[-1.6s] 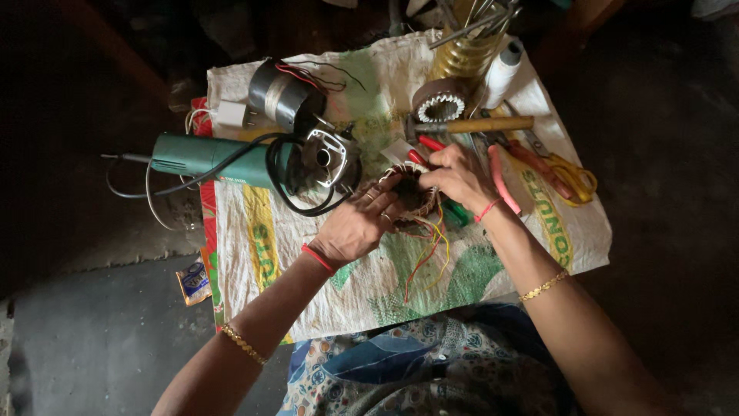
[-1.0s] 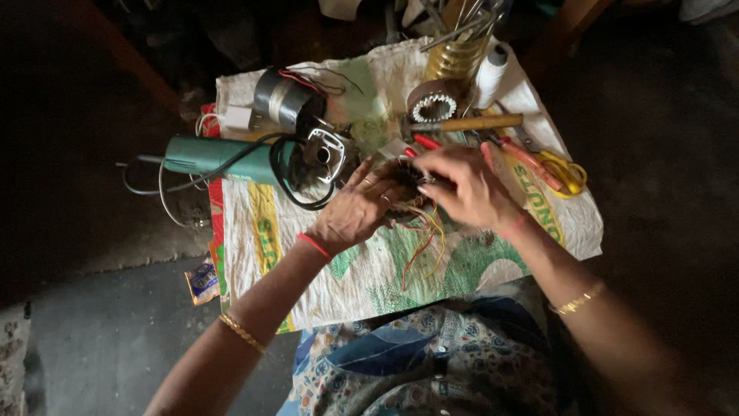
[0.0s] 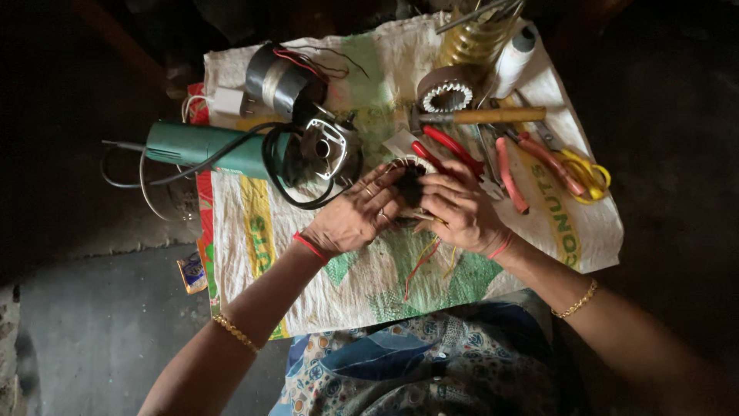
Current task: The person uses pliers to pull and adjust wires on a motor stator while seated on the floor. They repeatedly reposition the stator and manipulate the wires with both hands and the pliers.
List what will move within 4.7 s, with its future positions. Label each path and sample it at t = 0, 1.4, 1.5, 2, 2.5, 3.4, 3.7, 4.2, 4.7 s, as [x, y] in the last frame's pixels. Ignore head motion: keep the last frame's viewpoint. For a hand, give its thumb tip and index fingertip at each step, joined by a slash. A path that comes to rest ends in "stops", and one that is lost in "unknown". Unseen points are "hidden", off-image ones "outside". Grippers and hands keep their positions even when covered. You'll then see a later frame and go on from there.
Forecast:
wound motor stator with red and yellow leads: [411, 188] [408, 192] [408, 189] [408, 190] [408, 194] [411, 192] [407, 189] [400, 187] [398, 179]
left hand: [388, 217]/[392, 199] [394, 173]/[391, 174] [393, 175]/[386, 180] [391, 179]/[392, 179] [394, 169]/[381, 179] [396, 158]/[389, 181] [358, 167]/[378, 184] [363, 187]/[379, 173] [351, 169]/[399, 155]
right hand: [419, 222]/[425, 204] [427, 165]/[406, 145] [424, 164]/[404, 151] [419, 170]/[412, 163] [417, 172]/[412, 158] [406, 168]/[415, 165] [427, 165]/[428, 155] [415, 190]/[408, 155] [412, 184]/[390, 160]

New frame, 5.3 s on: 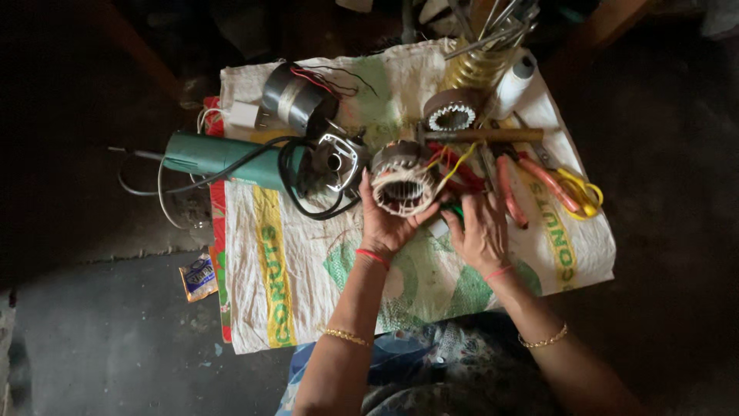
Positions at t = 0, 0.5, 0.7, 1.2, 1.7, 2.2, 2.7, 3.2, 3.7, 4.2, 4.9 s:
left hand: [361, 172]/[417, 166] [359, 172]/[413, 162] [359, 172]/[409, 159] [382, 180]/[410, 164] [386, 177]/[410, 162] [379, 177]/[412, 167] [372, 176]/[404, 160] [373, 177]/[398, 167] [363, 176]/[390, 168] [368, 175]/[410, 165] [361, 179]/[402, 167]
right hand: [448, 212]/[461, 187] [446, 212]/[459, 203] [445, 211]/[456, 204] [456, 212]/[455, 195] [435, 231]/[427, 207] [449, 194]/[439, 188] [418, 245]/[410, 205] [427, 198]/[423, 189] [391, 249]/[405, 197] [422, 203]/[439, 167] [472, 181]/[464, 155]

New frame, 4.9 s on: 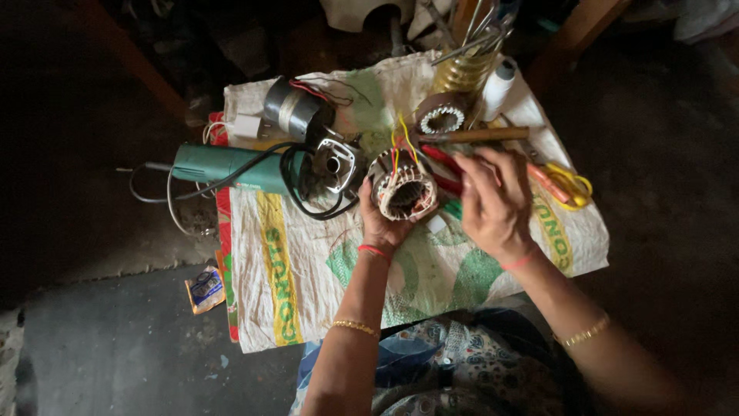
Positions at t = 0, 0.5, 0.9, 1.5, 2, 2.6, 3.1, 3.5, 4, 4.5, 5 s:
left hand: [362, 181]/[401, 168] [374, 178]/[406, 166] [367, 180]/[398, 167] [356, 177]/[399, 166] [356, 175]/[411, 166] [361, 177]/[408, 165] [365, 175]/[411, 167] [370, 173]/[414, 168] [374, 174]/[411, 167] [379, 174]/[415, 170] [381, 174]/[412, 170]
right hand: [465, 170]/[457, 146] [431, 233]/[424, 206] [403, 246]/[411, 212] [402, 252]/[404, 215] [448, 196]/[457, 176] [446, 204]/[455, 187] [435, 206]/[466, 177] [429, 200]/[456, 165] [424, 202]/[443, 153] [427, 200]/[437, 149] [430, 200]/[440, 148]

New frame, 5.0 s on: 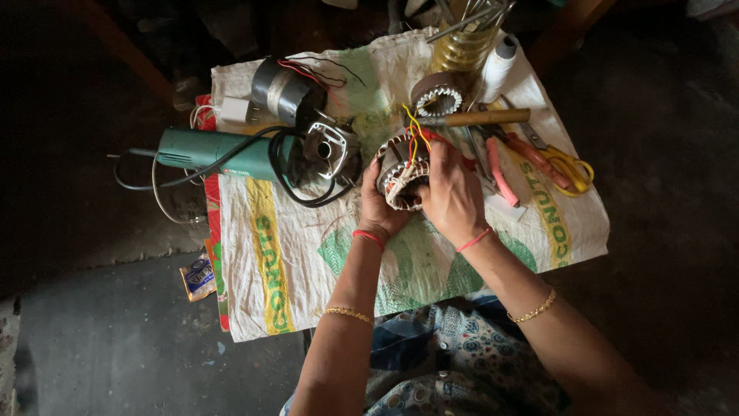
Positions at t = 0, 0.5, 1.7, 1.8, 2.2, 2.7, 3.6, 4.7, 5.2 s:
left hand: [372, 160]/[405, 157] [372, 162]/[402, 152] [356, 159]/[410, 152] [357, 154]/[412, 151] [350, 158]/[409, 152] [352, 156]/[411, 154] [366, 158]/[412, 157] [369, 154]/[409, 149] [372, 156]/[417, 155]
right hand: [422, 189]/[432, 134] [423, 188]/[434, 148] [469, 143]/[474, 136] [458, 154]/[464, 149] [462, 157]/[466, 152] [462, 160]/[464, 157] [409, 215]/[412, 195] [413, 215]/[422, 193] [417, 216]/[420, 201]

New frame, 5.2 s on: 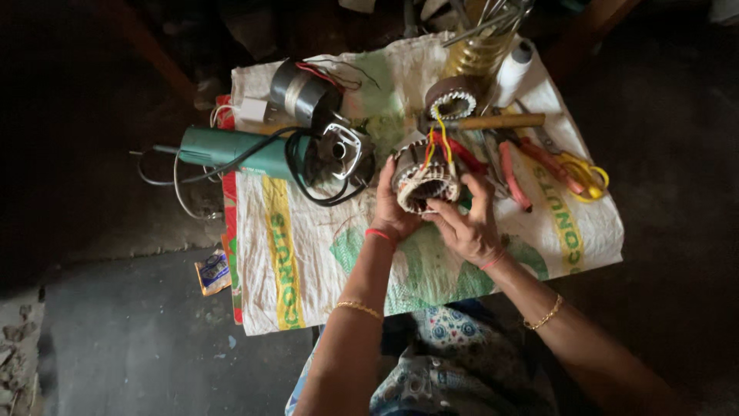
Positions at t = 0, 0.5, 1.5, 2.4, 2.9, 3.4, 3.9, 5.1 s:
wound motor stator with red and yellow leads: [424, 177] [436, 194] [466, 206] [437, 200] [396, 171] [406, 171] [416, 170] [421, 166]
left hand: [388, 158]/[432, 159] [388, 180]/[446, 172] [413, 185]/[480, 181] [394, 186]/[461, 179] [353, 171]/[402, 156] [360, 162]/[410, 149] [377, 158]/[420, 150] [382, 161]/[417, 149]
right hand: [431, 218]/[435, 203] [462, 180]/[475, 170] [478, 177]/[468, 157] [461, 177]/[474, 166] [463, 189]/[476, 168] [442, 199]/[454, 184] [450, 195]/[458, 172] [443, 175]/[447, 173]

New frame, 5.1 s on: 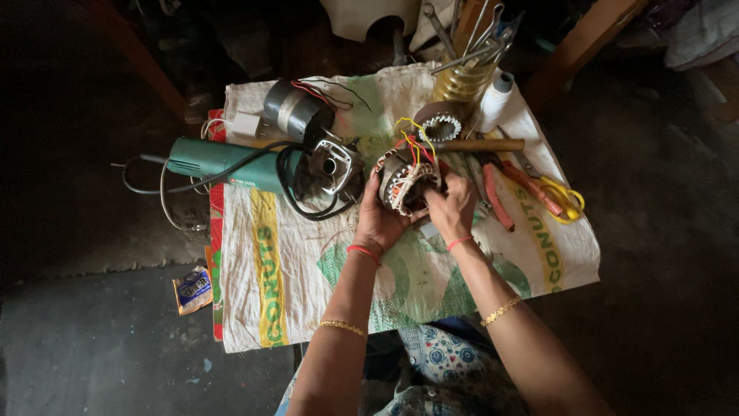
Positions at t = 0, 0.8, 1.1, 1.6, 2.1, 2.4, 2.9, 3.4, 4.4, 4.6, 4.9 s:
wound motor stator with red and yellow leads: [408, 180] [407, 181] [407, 180] [408, 181] [397, 188] [403, 190] stops
left hand: [371, 173]/[404, 163] [373, 174]/[404, 164] [373, 171]/[403, 163] [374, 173]/[402, 160] [353, 176]/[384, 165] [363, 173]/[387, 163] [365, 175]/[385, 168] [367, 174]/[384, 168] [358, 166]/[396, 164] stops
right hand: [429, 190]/[432, 188] [431, 189]/[439, 169] [431, 188]/[440, 174] [427, 171]/[426, 138] [429, 190]/[422, 160] [430, 199]/[430, 160] [419, 204]/[427, 173] [419, 205]/[419, 185] [463, 177]/[465, 175] [462, 178]/[467, 174] [442, 214]/[445, 202]

